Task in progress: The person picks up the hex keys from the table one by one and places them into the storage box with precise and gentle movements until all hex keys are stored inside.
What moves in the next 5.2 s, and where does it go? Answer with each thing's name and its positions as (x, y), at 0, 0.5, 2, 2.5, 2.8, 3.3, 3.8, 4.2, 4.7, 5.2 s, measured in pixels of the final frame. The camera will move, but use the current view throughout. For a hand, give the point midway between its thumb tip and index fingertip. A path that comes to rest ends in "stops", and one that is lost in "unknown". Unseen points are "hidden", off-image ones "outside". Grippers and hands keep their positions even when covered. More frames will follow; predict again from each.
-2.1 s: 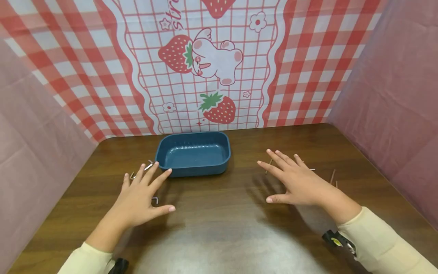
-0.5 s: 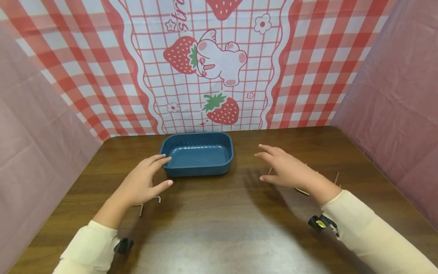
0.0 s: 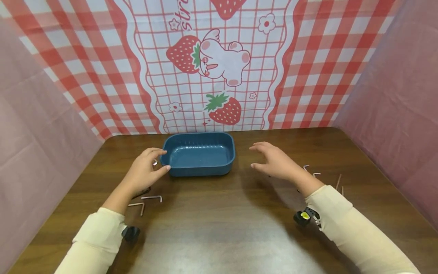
blue plastic storage box: (199, 155) (199, 155) (199, 154) (206, 155) (212, 159) (219, 168) (223, 177) (225, 180) stops
left hand: (173, 160) (169, 151) (170, 151) (175, 154) (179, 158) (184, 168) (188, 178) stops
right hand: (254, 157) (245, 150) (238, 147) (248, 149) (254, 153) (262, 162) (267, 170) (269, 173) (268, 172) (278, 169)

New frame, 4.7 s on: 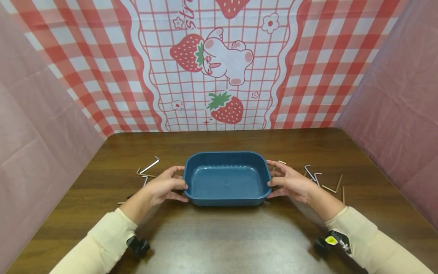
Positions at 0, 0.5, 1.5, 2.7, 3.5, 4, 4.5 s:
gold hex key: (339, 183) (339, 183) (339, 183) (329, 186) (334, 179) (337, 174) (326, 170)
right hand: (270, 171) (280, 168) (330, 181) (333, 187) (332, 182) (343, 166) (331, 160)

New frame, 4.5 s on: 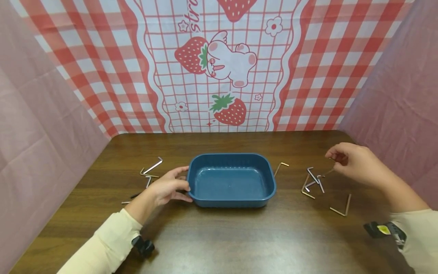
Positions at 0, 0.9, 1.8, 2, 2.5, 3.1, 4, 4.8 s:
gold hex key: (329, 172) (296, 156) (260, 149) (250, 152) (242, 170) (228, 184) (232, 187) (232, 187)
right hand: (334, 162) (297, 158) (260, 154) (252, 155) (234, 161) (227, 170) (236, 170) (258, 163)

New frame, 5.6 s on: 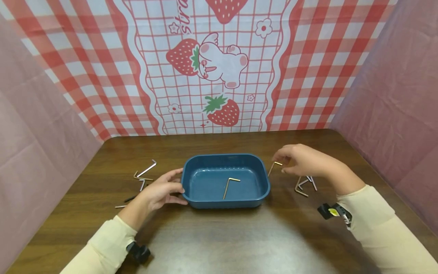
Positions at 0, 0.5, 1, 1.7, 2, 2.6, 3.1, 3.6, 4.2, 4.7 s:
small silver hex key: (303, 183) hidden hidden (304, 186) (304, 186) (300, 187) (299, 188) hidden hidden (273, 163)
right hand: (281, 166) (294, 179) (301, 186) (308, 187) (307, 186) (306, 186) (307, 187) (305, 181) (296, 170) (276, 169)

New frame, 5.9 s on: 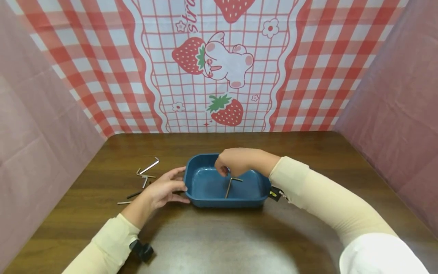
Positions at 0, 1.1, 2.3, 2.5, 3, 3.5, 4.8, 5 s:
small silver hex key: (228, 171) (232, 179) stops
gold hex key: (342, 208) (342, 208) (342, 208) (342, 208) (342, 208) (342, 208) (332, 204) (330, 199)
right hand: (233, 173) (236, 172) (253, 167) (262, 168) (280, 174) (305, 181) (335, 204) (332, 199)

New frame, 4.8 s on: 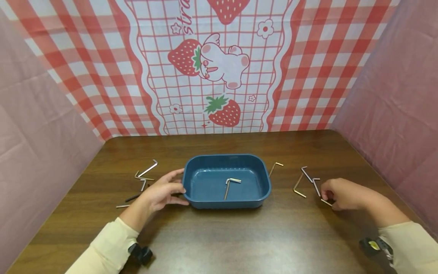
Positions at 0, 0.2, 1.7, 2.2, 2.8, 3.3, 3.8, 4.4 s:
gold hex key: (328, 202) (327, 198) hidden hidden (303, 160) (276, 168) (254, 161) (227, 174)
right hand: (333, 203) (330, 197) (336, 167) (321, 162) (300, 159) (279, 158) (255, 159) (227, 168)

